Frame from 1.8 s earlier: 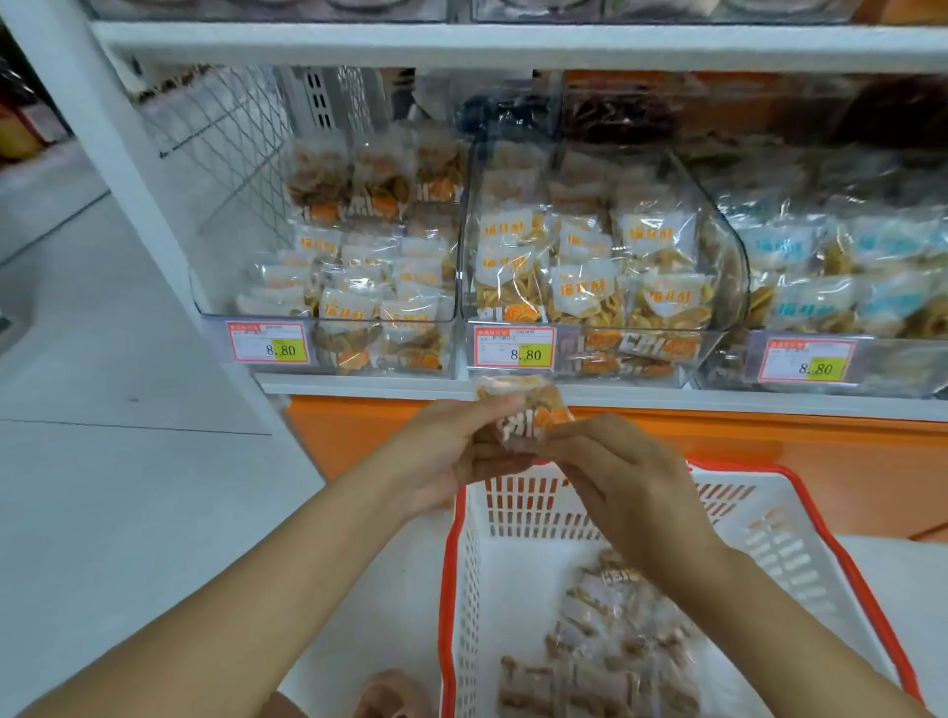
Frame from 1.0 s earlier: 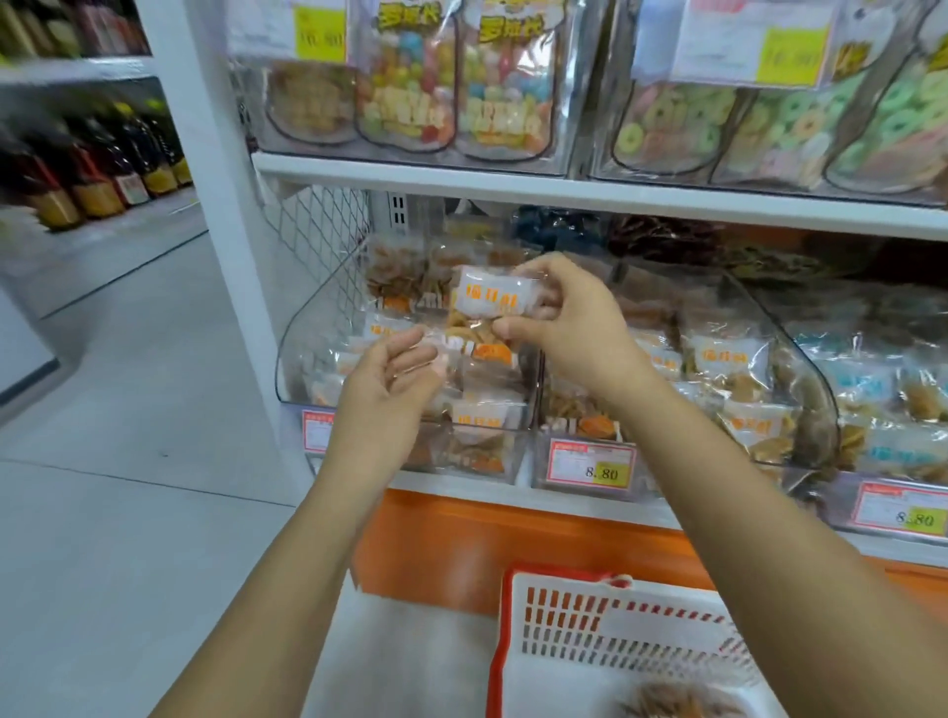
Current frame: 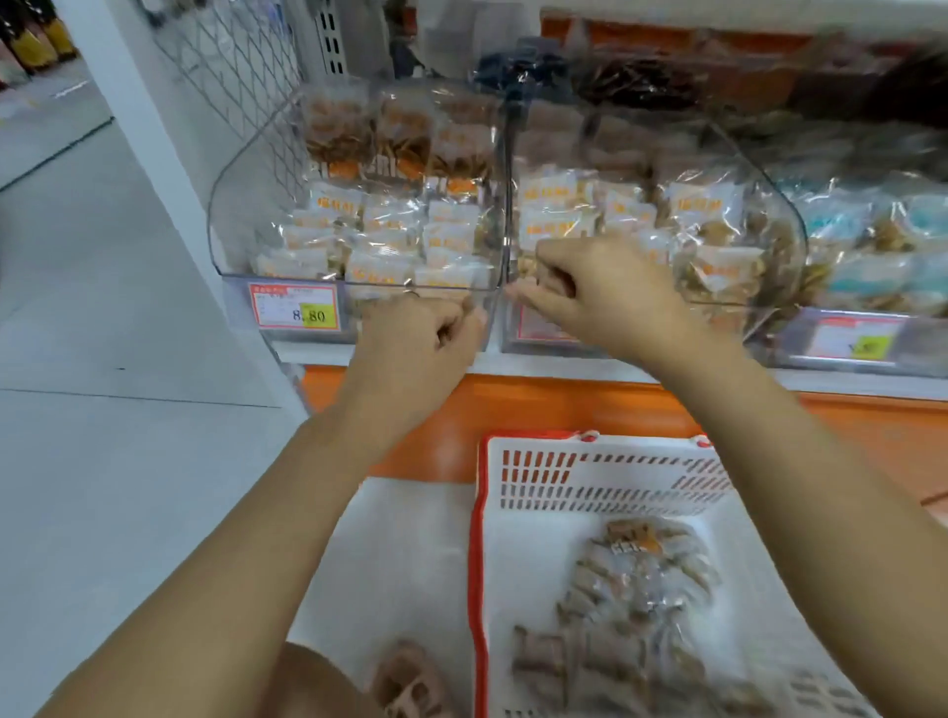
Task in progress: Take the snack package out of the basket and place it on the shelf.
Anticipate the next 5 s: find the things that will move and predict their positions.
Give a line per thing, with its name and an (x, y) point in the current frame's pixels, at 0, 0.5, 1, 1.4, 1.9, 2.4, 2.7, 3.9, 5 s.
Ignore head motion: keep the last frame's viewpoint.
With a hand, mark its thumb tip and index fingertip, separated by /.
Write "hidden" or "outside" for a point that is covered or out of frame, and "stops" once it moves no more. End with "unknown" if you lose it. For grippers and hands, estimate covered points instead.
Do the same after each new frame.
orange-label snack packet: (637, 539) (640, 540) (620, 529) (588, 431) (372, 145) (328, 143) (326, 172) stops
orange-label snack packet: hidden hidden hidden hidden hidden hidden hidden (545, 581) (473, 340)
left hand: (479, 307)/(454, 357) (499, 528)/(481, 536) (526, 510)/(501, 517) (586, 442)/(581, 422) (339, 259)/(351, 265) (328, 263)/(346, 262) (348, 259)/(366, 271) (496, 505)/(477, 535) (491, 312)/(456, 282)
right hand: (506, 286)/(565, 291) (642, 543)/(645, 549) (622, 548)/(626, 553) (592, 489)/(575, 453) (390, 161)/(391, 169) (342, 157)/(372, 158) (370, 155)/(374, 169) (546, 586)/(564, 582) (473, 305)/(440, 259)

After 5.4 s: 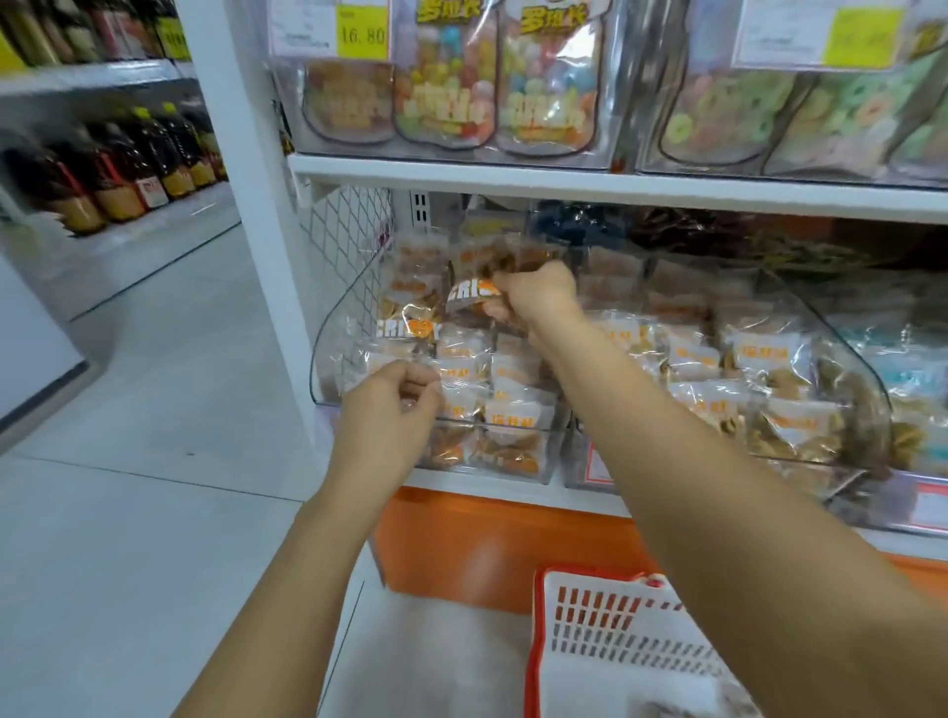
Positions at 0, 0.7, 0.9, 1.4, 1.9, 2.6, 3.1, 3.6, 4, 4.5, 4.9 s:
orange-label snack packet: (480, 278) (464, 298) stops
orange-label snack packet: hidden hidden outside outside outside (572, 473) (526, 308) stops
left hand: (433, 383)/(440, 380) (472, 404)/(474, 416) (530, 473)/(500, 515) (556, 692)/(547, 693) (590, 712)/(587, 695) (572, 473)/(563, 464) (477, 396)/(481, 384) (470, 398)/(479, 383) (576, 549)/(556, 569) (557, 713)/(533, 712) (563, 704)/(551, 716)
right hand: (494, 281)/(499, 286) (497, 314)/(488, 317) (547, 420)/(571, 443) outside outside (623, 504)/(647, 384) (526, 284)/(544, 264) (534, 281)/(538, 251) (611, 585)/(649, 607) outside outside

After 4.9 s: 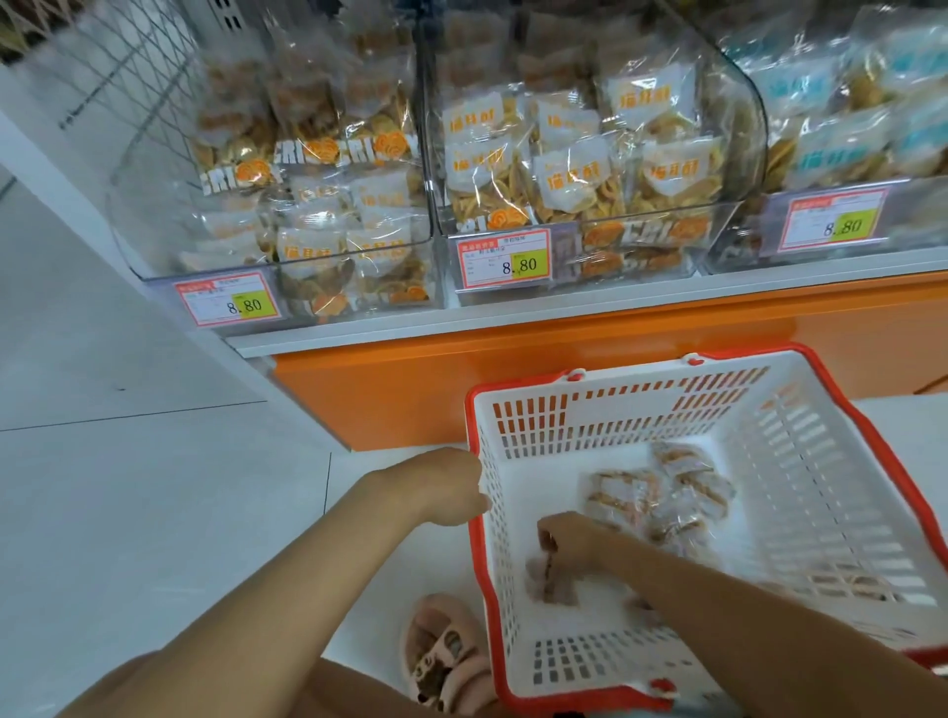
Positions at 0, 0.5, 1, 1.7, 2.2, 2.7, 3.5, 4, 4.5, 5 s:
orange-label snack packet: (552, 576) (519, 329) (353, 214) (215, 154) (221, 166) stops
blue-label snack packet: hidden hidden hidden hidden hidden (668, 540) (614, 435) (484, 280) (436, 181) (842, 122)
left hand: (492, 490)/(485, 501) (503, 282)/(524, 308) (311, 206)/(320, 181) (156, 239)/(161, 228) (295, 296)/(306, 321) (509, 492)/(502, 471) (555, 432)/(534, 456) (478, 290)/(491, 279) (414, 182)/(444, 178) (789, 213)/(757, 198)
right hand: (555, 565)/(551, 550) (534, 370)/(559, 347) (353, 254)/(348, 239) (191, 113)/(204, 104) (297, 214)/(356, 246) (675, 549)/(659, 543) (628, 449)/(627, 426) (576, 255)/(594, 200) (473, 206)/(477, 217) (855, 145)/(819, 146)

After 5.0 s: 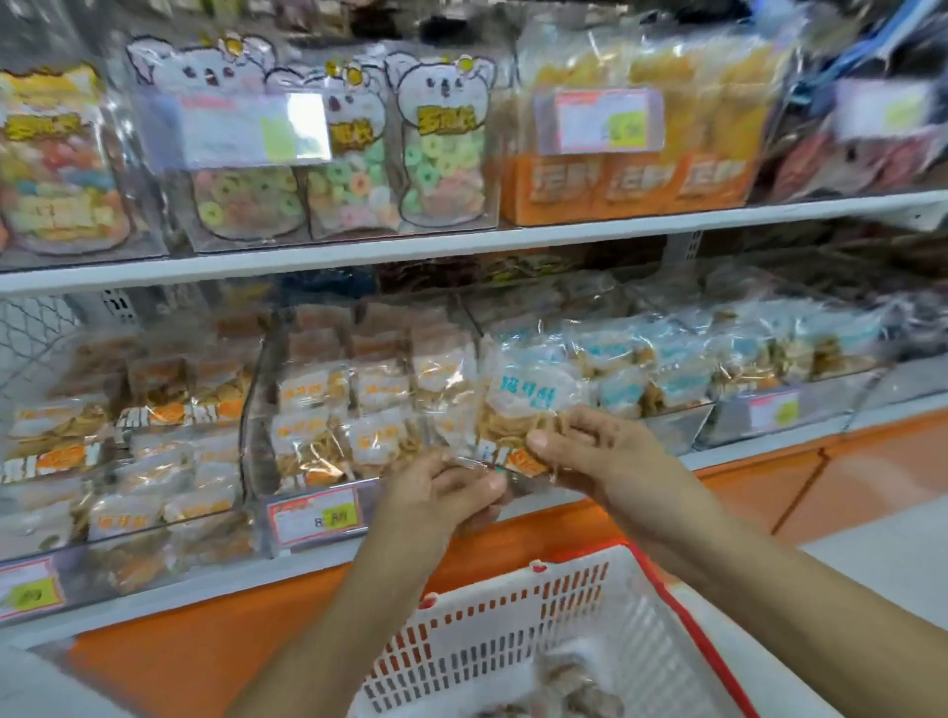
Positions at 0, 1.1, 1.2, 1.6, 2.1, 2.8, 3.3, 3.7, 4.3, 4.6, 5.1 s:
blue-label snack packet: (526, 415) (704, 358) (686, 363) (656, 378) (592, 392) (606, 398) (607, 382) stops
orange-label snack packet: hidden hidden hidden hidden hidden hidden (612, 711) (586, 708) outside (525, 627) (377, 586)
left hand: (506, 478)/(495, 459) (686, 377)/(662, 327) (674, 371)/(656, 324) (661, 357)/(649, 323) (613, 409)/(603, 353) (626, 407)/(599, 391) (494, 624)/(485, 630) (402, 619)/(402, 578) (398, 640)/(395, 607) (482, 639)/(475, 711) (390, 587)/(395, 555)
right hand: (528, 435)/(519, 428) (751, 364)/(754, 357) (731, 367)/(731, 354) (707, 380)/(729, 374) (631, 396)/(656, 380) (639, 414)/(663, 405) (598, 629)/(611, 633) outside/(600, 696) outside (528, 628)/(538, 629) (448, 614)/(444, 592)

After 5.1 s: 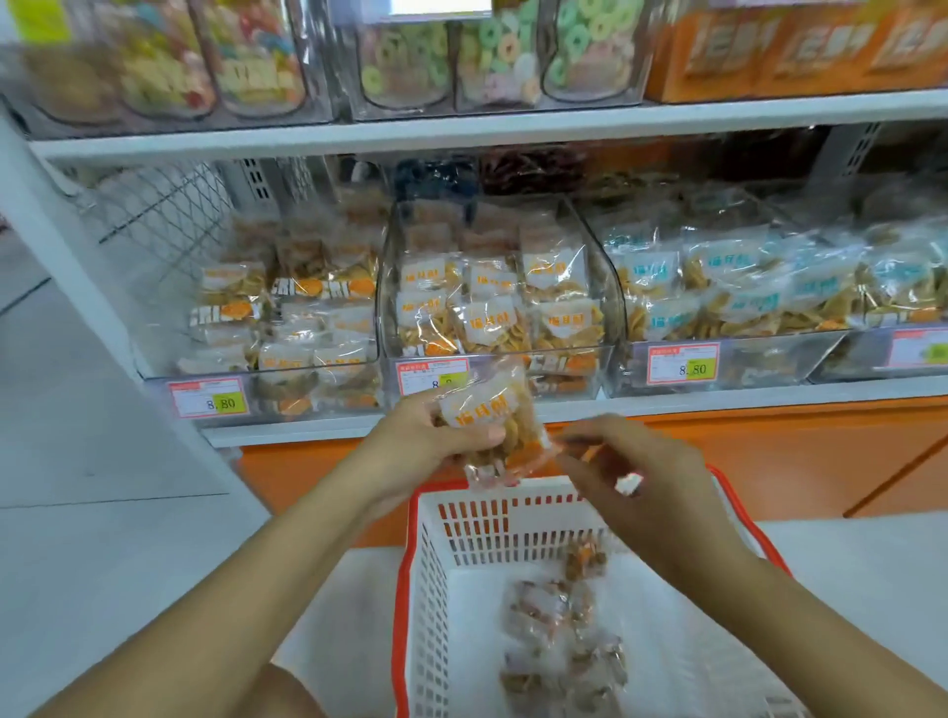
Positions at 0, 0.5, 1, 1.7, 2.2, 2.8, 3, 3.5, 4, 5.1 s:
orange-label snack packet: (496, 425) (347, 299) (287, 291) stops
orange-label snack packet: (530, 681) (530, 681) (530, 681) (530, 681) (525, 694) (475, 596) (447, 511) (416, 451) (308, 299) (342, 286)
left hand: (501, 436)/(503, 415) (298, 297)/(314, 293) (245, 354)/(254, 345) (409, 553)/(418, 551) (411, 586)/(406, 588) (432, 532)/(422, 546) (452, 505)/(459, 521) (428, 472)/(409, 447) (225, 270)/(258, 288) (462, 475)/(442, 505)
right hand: (554, 458)/(553, 440) (345, 311)/(363, 295) (285, 281)/(315, 277) (504, 603)/(511, 595) (538, 702)/(535, 650) (489, 589)/(482, 576) (464, 478)/(455, 480) (435, 448)/(416, 385) (305, 276)/(332, 299) (532, 593)/(523, 540)

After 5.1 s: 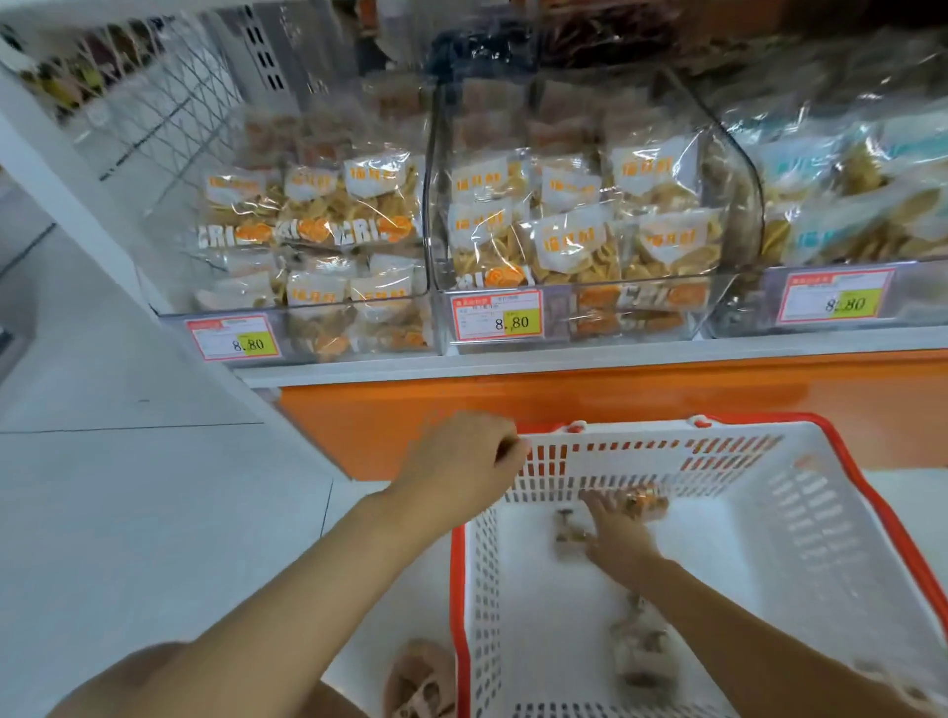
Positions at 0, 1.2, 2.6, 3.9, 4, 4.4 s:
orange-label snack packet: (575, 533) (554, 442) (226, 222) stops
orange-label snack packet: hidden hidden hidden (577, 502) (547, 475) (375, 304)
left hand: (529, 431)/(507, 466) (543, 453)/(546, 432) (251, 279)/(263, 290) (531, 495)/(508, 456) (537, 479)/(515, 441) (323, 308)/(353, 326)
right hand: (590, 540)/(580, 484) (562, 460)/(535, 454) (245, 208)/(271, 189) (585, 529)/(573, 515) (559, 513)/(548, 488) (400, 319)/(402, 311)

